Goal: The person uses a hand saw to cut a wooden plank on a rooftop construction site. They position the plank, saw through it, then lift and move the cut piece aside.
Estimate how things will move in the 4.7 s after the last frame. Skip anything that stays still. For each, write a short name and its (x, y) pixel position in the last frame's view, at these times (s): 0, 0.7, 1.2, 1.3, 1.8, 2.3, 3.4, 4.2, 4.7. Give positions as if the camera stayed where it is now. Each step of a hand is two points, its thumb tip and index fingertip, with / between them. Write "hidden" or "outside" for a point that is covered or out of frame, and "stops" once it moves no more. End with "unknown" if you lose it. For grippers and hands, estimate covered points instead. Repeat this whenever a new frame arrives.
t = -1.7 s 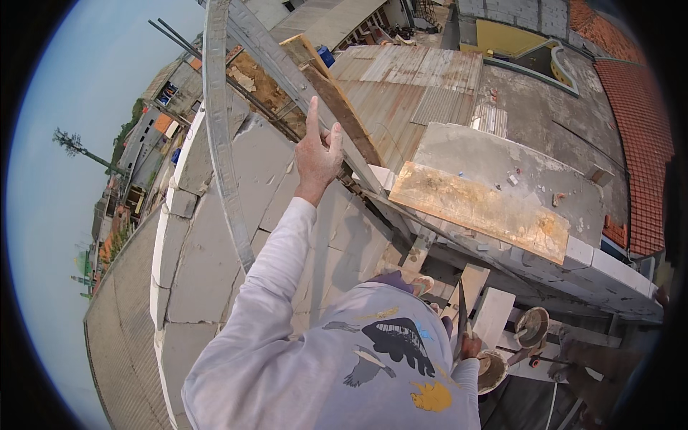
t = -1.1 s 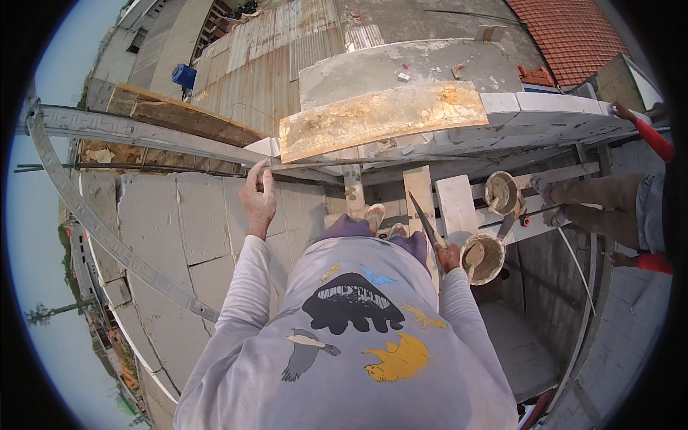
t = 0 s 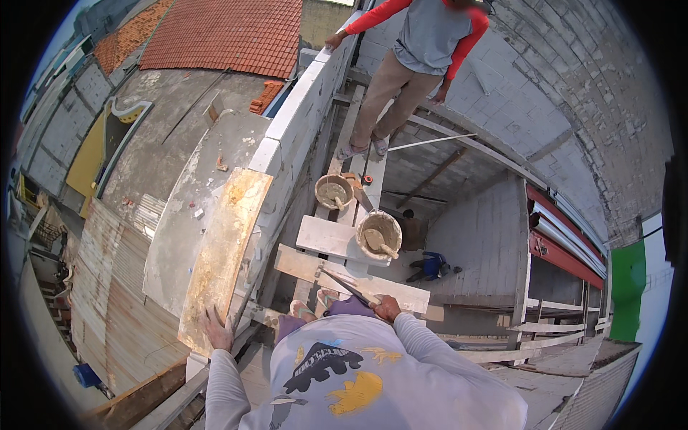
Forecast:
hand saw with cream and blue handle: (353, 288) (340, 281) (349, 292) (349, 291) (335, 286) (337, 285) (345, 292) (367, 291) (359, 279)
left hand: (229, 320)/(210, 306) (224, 317)/(218, 314) (215, 320)/(212, 320) (217, 322)/(213, 321) (255, 328)/(246, 321) (241, 330)/(217, 322) (226, 323)/(202, 308) (267, 319)/(257, 314) (293, 343)/(284, 342)
right hand: (368, 306)/(374, 298) (367, 292)/(370, 283) (371, 306)/(374, 296) (373, 305)/(377, 295) (361, 294)/(363, 287) (358, 294)/(362, 285) (353, 310)/(361, 310) (376, 306)/(383, 304) (380, 284)/(379, 280)

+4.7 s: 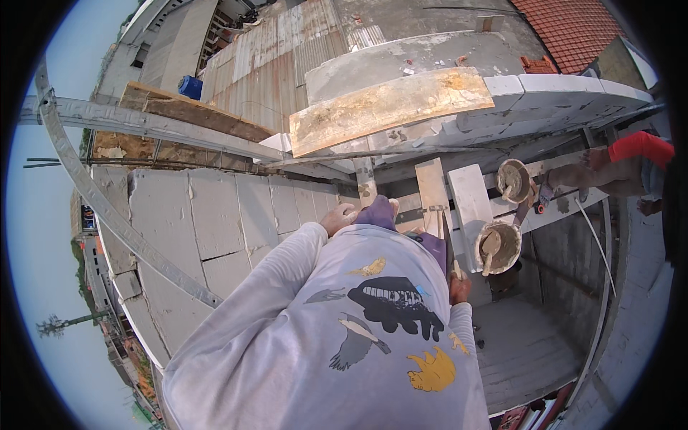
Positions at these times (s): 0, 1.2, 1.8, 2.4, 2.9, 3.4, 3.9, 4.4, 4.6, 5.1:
hand saw with cream and blue handle: (449, 247) (451, 237) (462, 235) (480, 225) (469, 215) (468, 211) stops
left hand: (356, 215)/(352, 207) (348, 222)/(345, 218) (348, 223)/(344, 218) (373, 178)/(372, 172) (411, 186)/(413, 178) (423, 181)/(423, 179) (424, 177)/(423, 175) (422, 176)/(421, 174) stops
right hand: (452, 271)/(457, 268) (453, 262)/(458, 262) (455, 258)/(460, 258) (469, 245)/(466, 241) (451, 232)/(449, 230) (459, 222)/(453, 223) (469, 227)/(468, 228) (496, 249)/(500, 255) (491, 247)/(494, 252) (488, 267)/(486, 269)

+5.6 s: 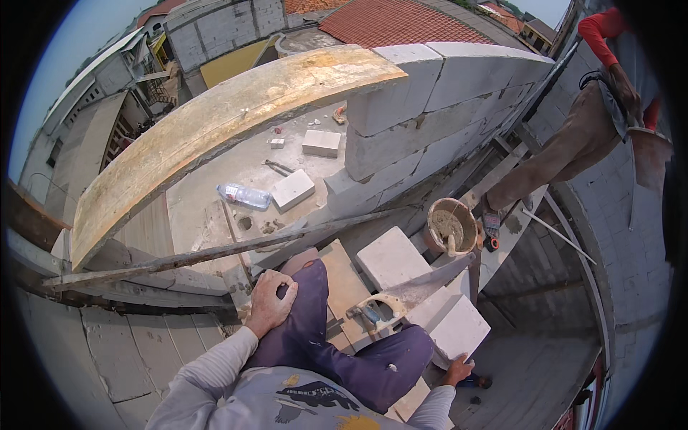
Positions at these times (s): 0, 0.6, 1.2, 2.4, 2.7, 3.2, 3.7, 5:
left hand: (294, 288)/(290, 286) (182, 320)/(189, 320) (53, 311)/(60, 310) (41, 290)/(51, 285) unknown
right hand: (468, 353)/(473, 360) (333, 222)/(343, 213) (68, 222)/(76, 219) (38, 249)/(43, 258) (35, 247)/(41, 256) unknown

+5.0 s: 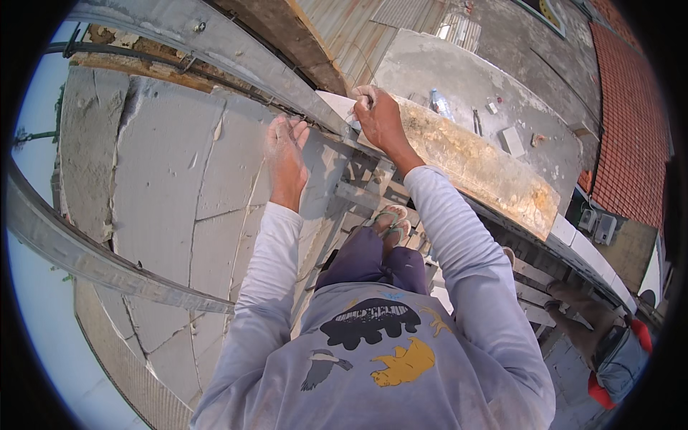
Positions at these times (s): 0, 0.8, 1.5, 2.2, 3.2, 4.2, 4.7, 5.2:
left hand: (285, 121)/(289, 118) (330, 90)/(335, 92) (304, 133)/(309, 138) (294, 121)/(298, 119) (306, 106)/(310, 114) (307, 109)/(308, 114) (283, 107)/(287, 111) (266, 139)/(272, 140)
right hand: (356, 103)/(354, 97) (344, 95)/(346, 95) (338, 190)/(329, 174) (356, 133)/(356, 130) (354, 130)/(352, 126) (349, 129)/(353, 130) (344, 107)/(349, 105) (336, 117)/(341, 115)

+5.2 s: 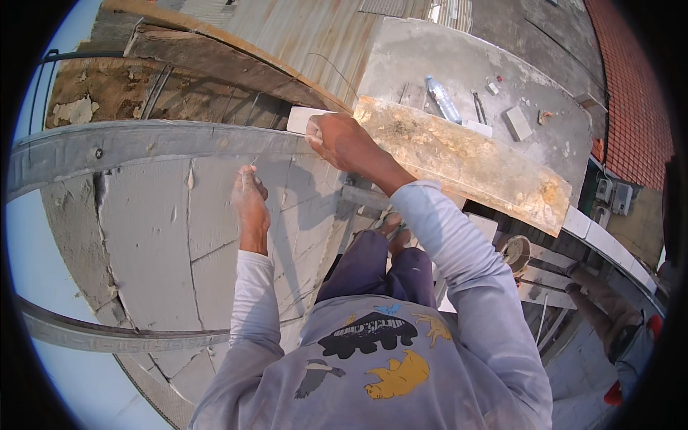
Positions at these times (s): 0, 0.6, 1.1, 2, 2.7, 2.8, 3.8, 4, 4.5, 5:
thin tie wire: (331, 62) hidden hidden (332, 44) (304, 61) (303, 92) (283, 32) (327, 26) hidden hidden
left hand: (247, 169)/(254, 169) (273, 182)/(276, 180) (292, 169)/(296, 169) (298, 93)/(314, 88) (268, 143)/(272, 134) (272, 145)/(277, 135) (290, 150)/(290, 138) (288, 147)/(286, 138) (250, 111)/(260, 100) (256, 130)/(266, 120)
right hand: (310, 140)/(316, 135) (315, 167)/(319, 145) (333, 257)/(334, 246) (350, 40)/(357, 45) (291, 85)/(289, 69) (297, 144)/(301, 131) (285, 192)/(266, 182) (314, 125)/(309, 116) (259, 111)/(267, 97) (290, 90)/(289, 89)

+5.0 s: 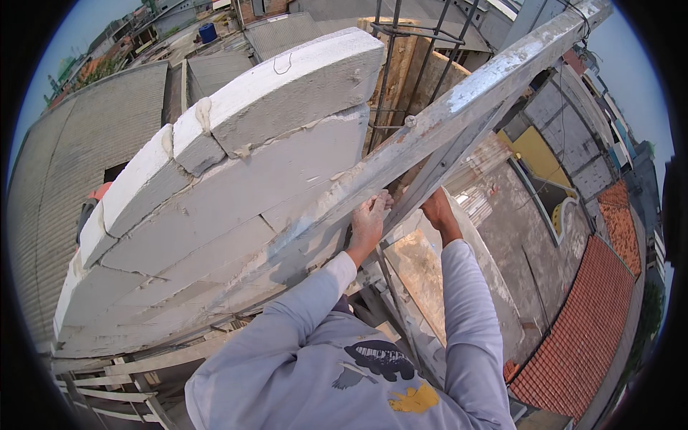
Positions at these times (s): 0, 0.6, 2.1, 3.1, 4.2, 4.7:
left hand: (386, 195)/(389, 195) (394, 224)/(394, 219) (379, 212)/(384, 196) (406, 297)/(423, 283) (435, 273)/(435, 258) (430, 281)/(439, 264)
right hand: (411, 194)/(408, 191) (427, 236)/(422, 237) (409, 338)/(405, 333) (367, 403)/(363, 401) (358, 400)/(354, 399) (340, 398)/(335, 395)

